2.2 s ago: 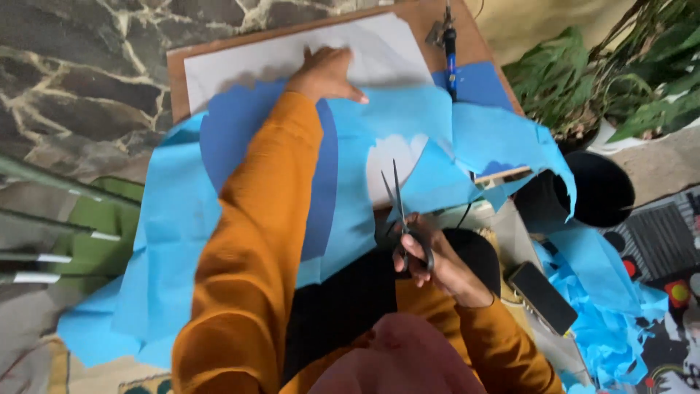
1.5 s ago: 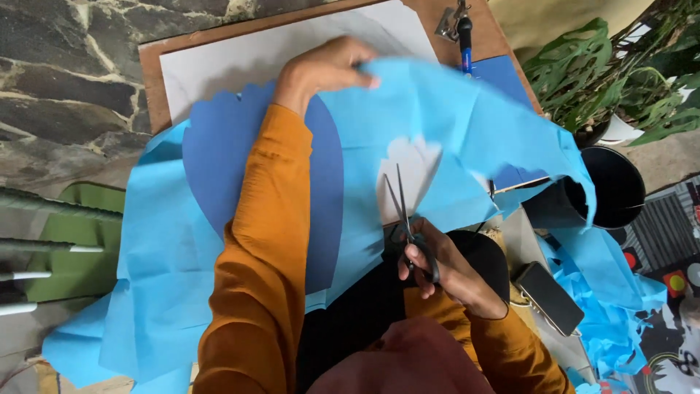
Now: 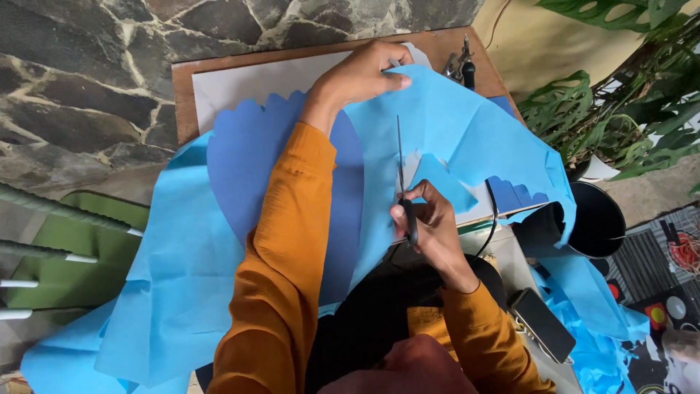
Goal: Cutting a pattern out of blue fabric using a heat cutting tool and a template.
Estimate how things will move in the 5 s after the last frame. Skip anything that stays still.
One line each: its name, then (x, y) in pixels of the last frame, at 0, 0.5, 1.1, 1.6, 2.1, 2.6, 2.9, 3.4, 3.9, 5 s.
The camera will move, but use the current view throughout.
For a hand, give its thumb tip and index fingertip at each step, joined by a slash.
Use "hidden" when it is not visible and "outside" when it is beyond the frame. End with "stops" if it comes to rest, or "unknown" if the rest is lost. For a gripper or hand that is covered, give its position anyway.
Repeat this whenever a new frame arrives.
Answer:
black-handled scissors: (404, 197) (403, 179) (407, 163) (410, 146) (416, 138) (418, 132) (425, 130) (558, 144) (522, 147) (522, 147)
large light blue fabric sheet: (188, 250) (190, 250) (189, 247) (187, 246) (186, 247) (186, 246) (190, 241) (208, 228) stops
light blue fabric offcut: hidden hidden hidden hidden hidden hidden (497, 153) (493, 167) (509, 222) hidden
left hand: (411, 79)/(404, 80) (409, 72)/(406, 79) (400, 64)/(411, 63) (390, 75)/(412, 58) (396, 81)/(416, 26) (408, 94)/(420, 92) (410, 107)/(400, 106) (469, 106)/(448, 135) (526, 160)/(473, 181) (437, 97)/(438, 106)
right hand: (394, 207)/(407, 205) (391, 192)/(405, 191) (395, 178)/(409, 175) (399, 161)/(413, 160) (406, 152)/(420, 150) (414, 153)/(425, 147) (416, 151)/(430, 143) (557, 148)/(560, 140) (552, 202)/(516, 151) (608, 284)/(630, 263)

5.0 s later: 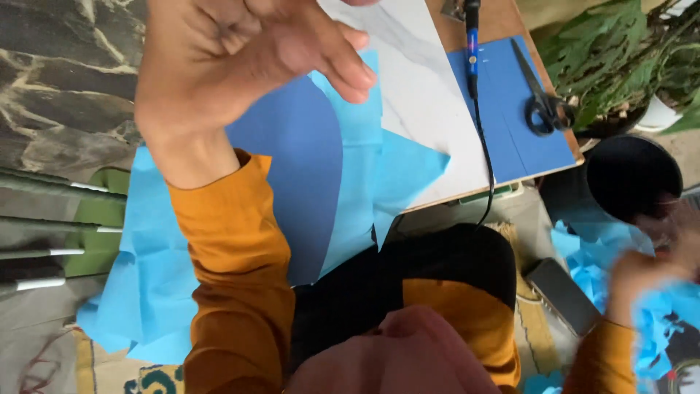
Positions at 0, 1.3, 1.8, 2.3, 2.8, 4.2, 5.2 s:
large light blue fabric sheet: (159, 252) (62, 360) (231, 277) (268, 219) (206, 238) (187, 162) (232, 166)
dark blue scalloped petal template: (297, 170) (266, 189) (307, 114) (328, 71) (343, 60) (343, 60) (351, 58)
right hand: (646, 253)/(676, 231) (293, 214)/(292, 161) (331, 135)/(328, 86) (350, 108)/(319, 63) (295, 236)/(263, 202) (303, 207)/(284, 178) (371, 91)/(427, 25)

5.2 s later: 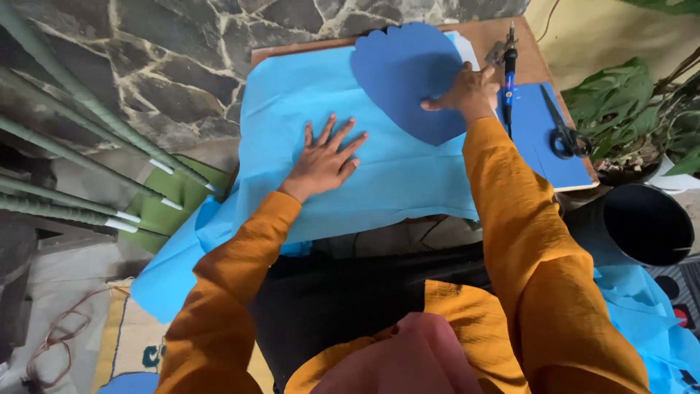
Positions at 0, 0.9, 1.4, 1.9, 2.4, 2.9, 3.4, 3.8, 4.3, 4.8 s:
large light blue fabric sheet: (317, 137) (301, 162) (299, 170) stops
dark blue scalloped petal template: (410, 81) (383, 109) (387, 128) (389, 128) (386, 130) (386, 141) (393, 132) (393, 131) (399, 132) (399, 132)
left hand: (358, 160)/(367, 134) (406, 206)/(395, 183) (392, 200)/(399, 208) (375, 203)/(385, 208) (394, 208)/(395, 201) (399, 173)/(387, 144) (406, 166)/(400, 131) (413, 177)/(405, 133) (416, 189)/(405, 136) (416, 190)/(407, 137)
right hand: (423, 106)/(472, 64) (427, 119)/(433, 114) (426, 120)/(433, 115) (429, 120)/(435, 114) (420, 129)/(433, 117) (418, 155)/(445, 139) (446, 196)/(443, 177) (439, 208)/(438, 186) (427, 218)/(418, 202) (421, 222)/(417, 204)

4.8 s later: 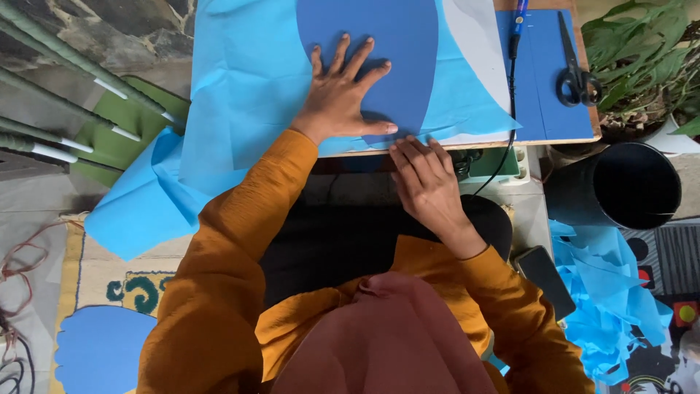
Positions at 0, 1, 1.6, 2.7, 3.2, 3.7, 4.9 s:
left hand: (394, 131)/(390, 64) (379, 128)/(378, 84) (377, 132)/(376, 85) (373, 130)/(377, 79) (377, 124)/(377, 81) (397, 91)/(396, 47) (399, 44)/(405, 29)
right hand: (395, 169)/(392, 147) (409, 116)/(408, 79) stops

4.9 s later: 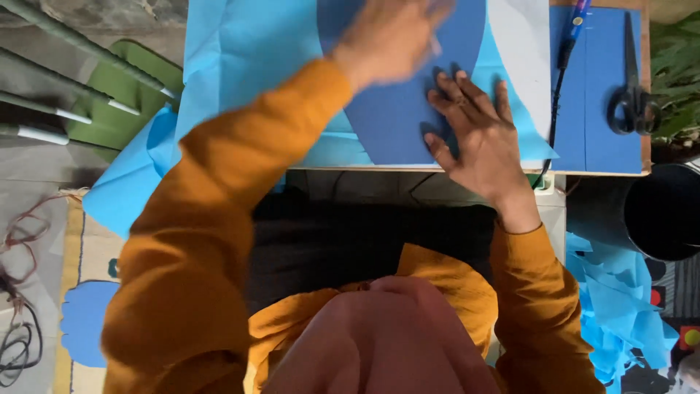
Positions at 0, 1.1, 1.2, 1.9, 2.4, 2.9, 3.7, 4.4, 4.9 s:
blue and black heat cutting tool: (575, 24) (575, 24) (575, 24) (575, 24) (575, 24) outside (694, 69) (545, 132) (533, 123)
left hand: (425, 42)/(434, 22) (427, 151)/(444, 68) (426, 153)/(445, 69) (427, 159)/(447, 68) (435, 79)/(456, 46) (453, 91)/(458, 44) (452, 106)/(457, 47) (447, 103)/(451, 46) (447, 101)/(451, 45)
right hand: (428, 134)/(432, 96) (441, 131)/(433, 102) (438, 131)/(433, 103) (428, 133)/(432, 103) (430, 136)/(434, 104) (622, 25)/(595, 11) (673, 62)/(687, 40) (531, 139)/(543, 119) (517, 126)/(526, 108)

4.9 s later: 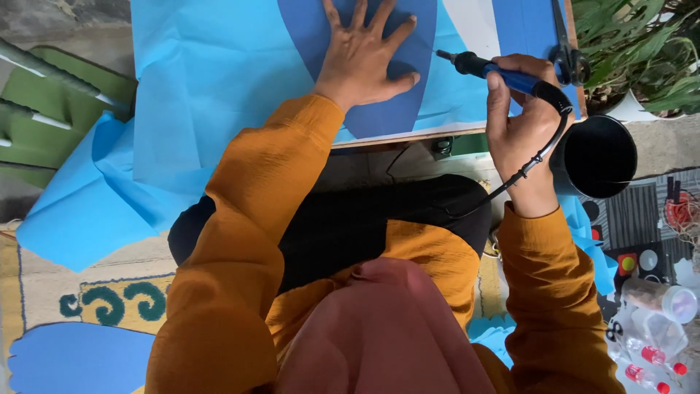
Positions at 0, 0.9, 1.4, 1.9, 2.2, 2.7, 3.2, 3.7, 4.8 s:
blue and black heat cutting tool: (505, 77) (484, 105) (477, 122) (471, 143) (469, 156) (467, 168) (468, 169) (473, 161) (475, 83)
left hand: (416, 74)/(413, 19) (414, 74)/(409, 38) (408, 109)/(412, 36) (405, 116)/(410, 38) (407, 115)/(411, 37) (409, 113)/(413, 34) (410, 113)/(413, 33) (411, 112)/(413, 34) (409, 115)/(411, 39)
right hand: (496, 77)/(500, 62) (474, 106)/(484, 91) (465, 123)/(474, 107) (459, 141)/(468, 126) (454, 154)/(465, 140) (453, 163)/(464, 149) (454, 165)/(468, 152) (455, 156)/(468, 143) (461, 83)/(474, 64)

